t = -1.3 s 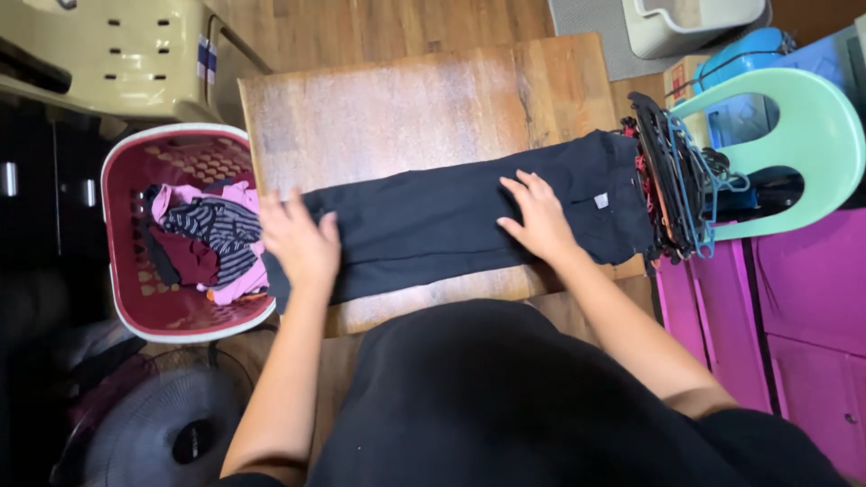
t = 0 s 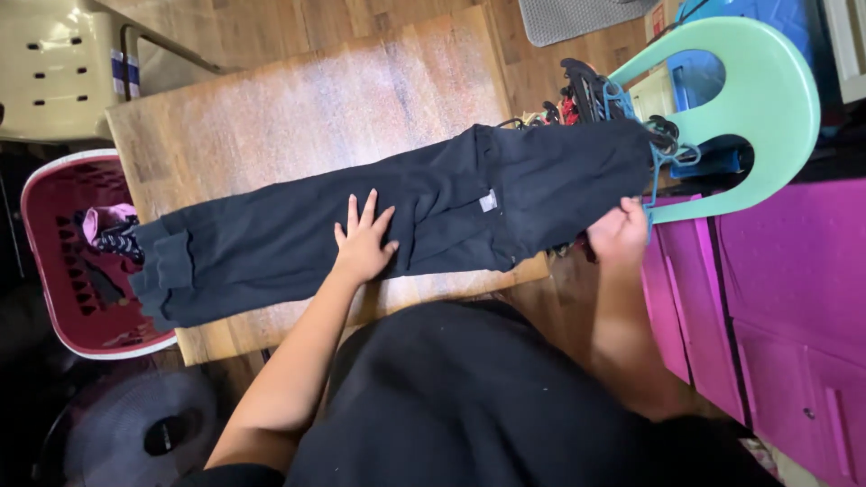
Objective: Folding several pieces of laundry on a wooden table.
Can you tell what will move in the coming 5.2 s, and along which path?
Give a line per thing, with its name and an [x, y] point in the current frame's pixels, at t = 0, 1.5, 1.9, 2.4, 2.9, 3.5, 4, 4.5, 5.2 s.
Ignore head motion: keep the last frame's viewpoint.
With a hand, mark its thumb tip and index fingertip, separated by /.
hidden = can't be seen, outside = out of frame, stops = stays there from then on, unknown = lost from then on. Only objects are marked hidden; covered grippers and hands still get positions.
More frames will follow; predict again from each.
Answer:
black zip-up hoodie: [399, 216] [378, 225] [379, 222] [375, 215] [365, 213] [352, 208] [346, 210] [349, 216] [330, 222]
left hand: [394, 248]/[390, 207] [420, 201]/[409, 200] [457, 208]/[447, 215] [443, 208]/[443, 182] [441, 218]/[459, 216] [468, 238]/[483, 242] [418, 184]/[392, 162] [385, 211]/[388, 211] [395, 219]/[391, 167]
right hand: [617, 201]/[612, 166] [460, 207]/[464, 183] [456, 242]/[467, 189] [472, 229]/[483, 217] [485, 216]/[489, 199] [437, 203]/[435, 190] [469, 173]/[426, 185] [452, 215]/[451, 205] [395, 217]/[388, 200]

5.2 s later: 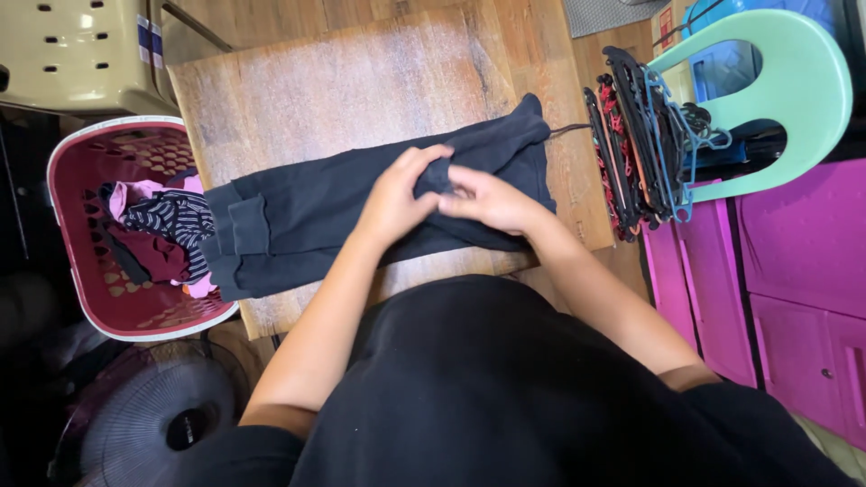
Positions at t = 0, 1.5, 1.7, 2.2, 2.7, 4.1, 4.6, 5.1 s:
black zip-up hoodie: [379, 206] [397, 203] [388, 207] [393, 207] [484, 188] [485, 128] [509, 114] [715, 133]
left hand: [448, 206]/[448, 151] [268, 232]/[209, 236] [268, 240]/[250, 243] [266, 247]/[257, 238] [437, 195]/[413, 156] [458, 160]/[449, 117] [461, 119]/[456, 100] [662, 258]/[703, 255]
right hand: [445, 202]/[437, 183] [419, 255]/[414, 197] [424, 262]/[413, 193] [421, 254]/[412, 190] [505, 162]/[464, 163] [479, 172]/[488, 121] [509, 143]/[517, 95] [630, 192]/[652, 169]

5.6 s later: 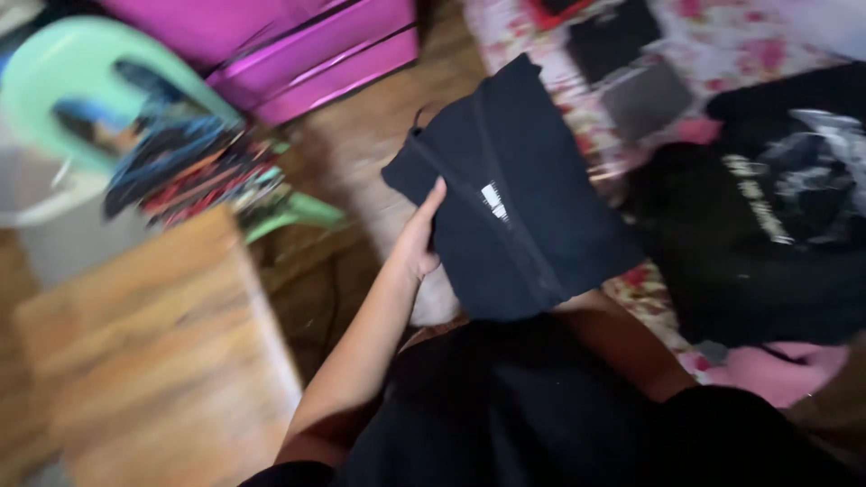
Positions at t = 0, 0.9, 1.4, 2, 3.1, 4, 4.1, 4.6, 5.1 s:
black zip-up hoodie: [511, 196] [805, 115] outside outside outside hidden hidden hidden hidden
navy and white striped tank top: outside outside outside outside outside outside outside outside [489, 432]
left hand: [437, 183]/[454, 189] [682, 151]/[672, 137] [782, 55]/[790, 32] [793, 21]/outside [474, 73]/[437, 17] [441, 425]/[420, 483] [457, 447]/outside [523, 435]/[509, 467] [544, 363]/[525, 380]
right hand: [539, 186]/[515, 173] [746, 198]/[732, 196] [854, 104]/[838, 107] [823, 59]/outside [532, 66]/[521, 23] [431, 384]/[416, 395] [440, 401]/[430, 412] [469, 427]/[463, 434] [501, 339]/[492, 349]

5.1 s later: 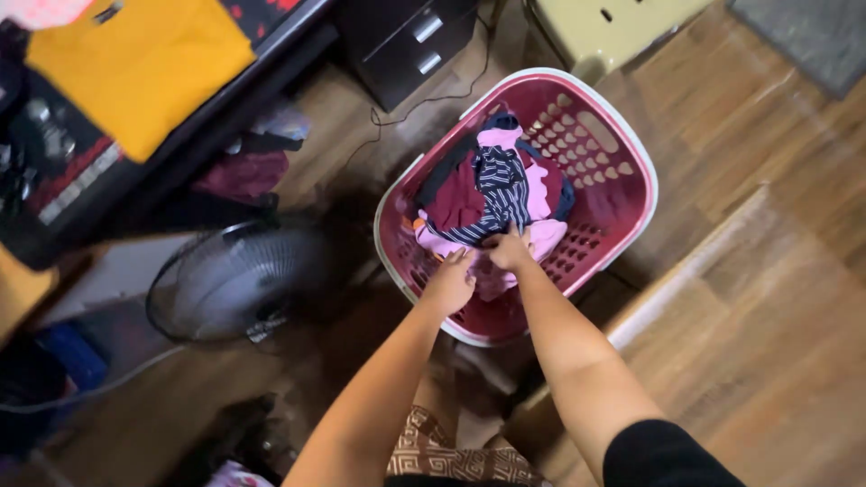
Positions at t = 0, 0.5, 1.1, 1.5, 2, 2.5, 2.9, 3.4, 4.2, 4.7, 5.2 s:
navy and white striped tank top: [497, 199] [456, 111] [572, 128] [581, 129] [559, 147] [574, 153] outside [651, 90] [583, 73] [599, 100] [614, 121]
left hand: [472, 278]/[471, 248] [434, 160]/[413, 105] [458, 136]/[460, 121] [431, 115]/[447, 65] [411, 76]/[420, 35] [449, 51]/[461, 33] outside [401, 61]/[450, 45] [415, 10]/[416, 6] [424, 20]/[437, 15] [440, 87]/[457, 28]
right hand: [484, 249]/[485, 236] [495, 153]/[493, 137] [638, 220]/[651, 209] [623, 175]/[663, 162] [618, 182]/[642, 169] [670, 195]/[671, 192] outside [654, 245]/[681, 227] [633, 199]/[640, 193] [647, 255]/[650, 248] [613, 216]/[634, 203]

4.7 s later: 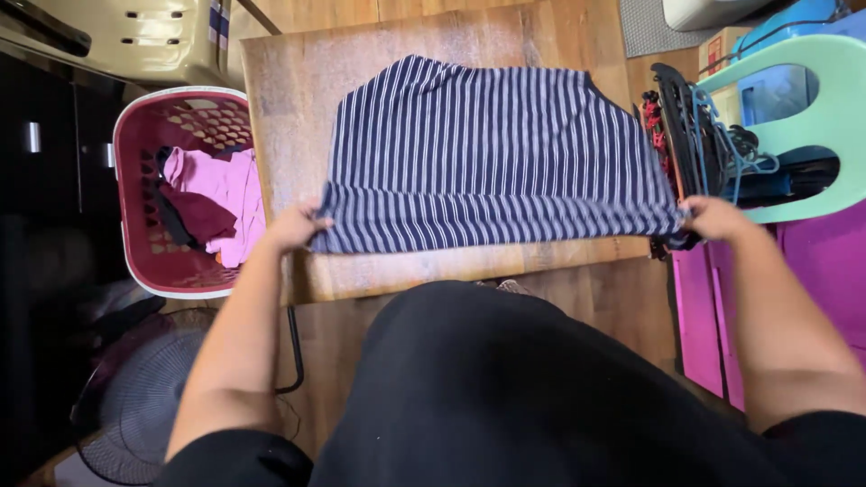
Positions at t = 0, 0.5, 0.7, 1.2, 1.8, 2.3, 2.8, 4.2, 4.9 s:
navy and white striped tank top: [487, 162] [501, 168] [513, 180] [511, 173] [522, 164] [517, 178] [502, 167] [512, 190] [499, 218]
left hand: [332, 221]/[339, 210] [374, 251]/[355, 207] [367, 269]/[348, 220] [367, 261]/[339, 195] [362, 247]/[351, 184] [383, 118]/[365, 103] [366, 110]/[359, 105] [362, 196]/[374, 183] [316, 173]/[317, 171]
right hand: [678, 221]/[675, 212] [600, 221]/[606, 197] [598, 224]/[601, 216] [615, 226]/[620, 217] [610, 220]/[617, 190] [610, 138]/[624, 112] [582, 101]/[587, 93] [599, 182]/[591, 175] [620, 156]/[605, 145]

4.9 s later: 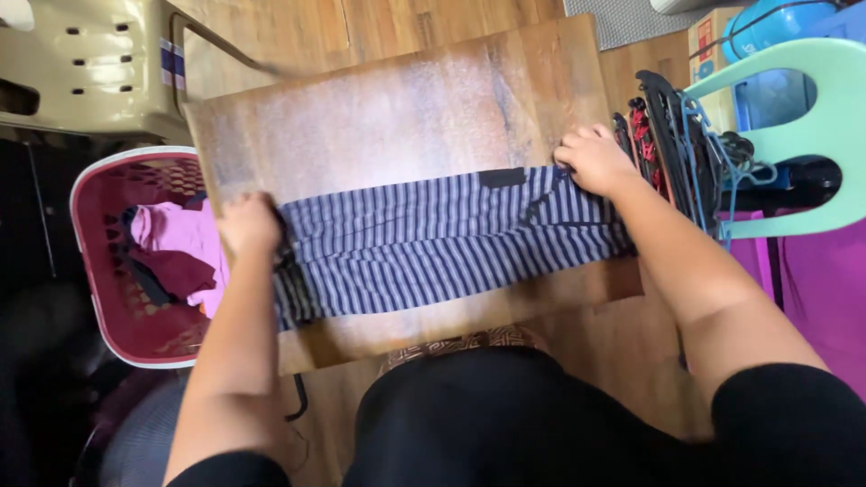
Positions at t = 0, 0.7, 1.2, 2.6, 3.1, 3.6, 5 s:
navy and white striped tank top: [453, 241] [434, 219] [443, 221] [512, 226] [488, 228] [572, 213] [589, 198]
left hand: [264, 205]/[267, 202] [294, 211]/[249, 194] [300, 215]/[254, 196] [351, 239]/[328, 238] [333, 267]/[334, 258] [655, 226]/[646, 173] [503, 199]/[466, 195]
right hand: [578, 169]/[562, 158] [603, 148]/[609, 136] [672, 132]/[680, 126] [499, 267]/[507, 215] [474, 251]/[469, 206] [641, 199]/[626, 203] [597, 202]/[590, 173]

